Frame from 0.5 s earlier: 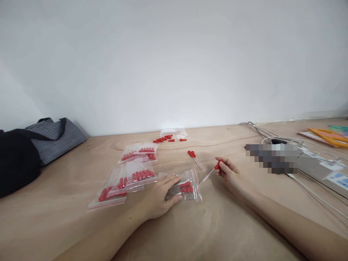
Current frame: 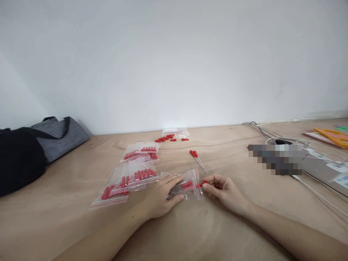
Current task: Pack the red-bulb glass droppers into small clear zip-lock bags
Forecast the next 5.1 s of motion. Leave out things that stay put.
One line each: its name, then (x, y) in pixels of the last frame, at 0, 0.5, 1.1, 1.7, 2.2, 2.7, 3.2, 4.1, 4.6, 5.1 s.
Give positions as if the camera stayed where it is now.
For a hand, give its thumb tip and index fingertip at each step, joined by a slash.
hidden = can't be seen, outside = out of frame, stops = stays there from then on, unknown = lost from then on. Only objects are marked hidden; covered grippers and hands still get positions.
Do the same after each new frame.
red-bulb glass dropper: (194, 187) (183, 188) hidden hidden hidden hidden hidden hidden hidden hidden
red-bulb glass dropper: (200, 160) (200, 160) (200, 160) (203, 158) (208, 174) (194, 190) (181, 192) hidden hidden hidden
red-bulb glass dropper: (197, 160) (197, 160) (197, 160) (197, 160) (197, 160) (197, 160) (197, 160) (197, 160) (198, 160) (209, 168)
left hand: (183, 196)/(185, 179) (183, 196)/(186, 179) (178, 194)/(182, 181) (178, 192)/(182, 180) (179, 194)/(181, 179) (180, 195)/(182, 180) (180, 194)/(182, 181) (177, 190)/(182, 180) (177, 194)/(179, 181) (177, 191)/(180, 179)
right hand: (203, 185)/(202, 185) (190, 193)/(194, 186) (196, 158)/(200, 159) (201, 147)/(203, 149) (216, 160)/(214, 161) (204, 191)/(204, 190) (192, 191)/(190, 190) (194, 170)/(198, 170) (193, 151)/(194, 149) (219, 157)/(219, 159)

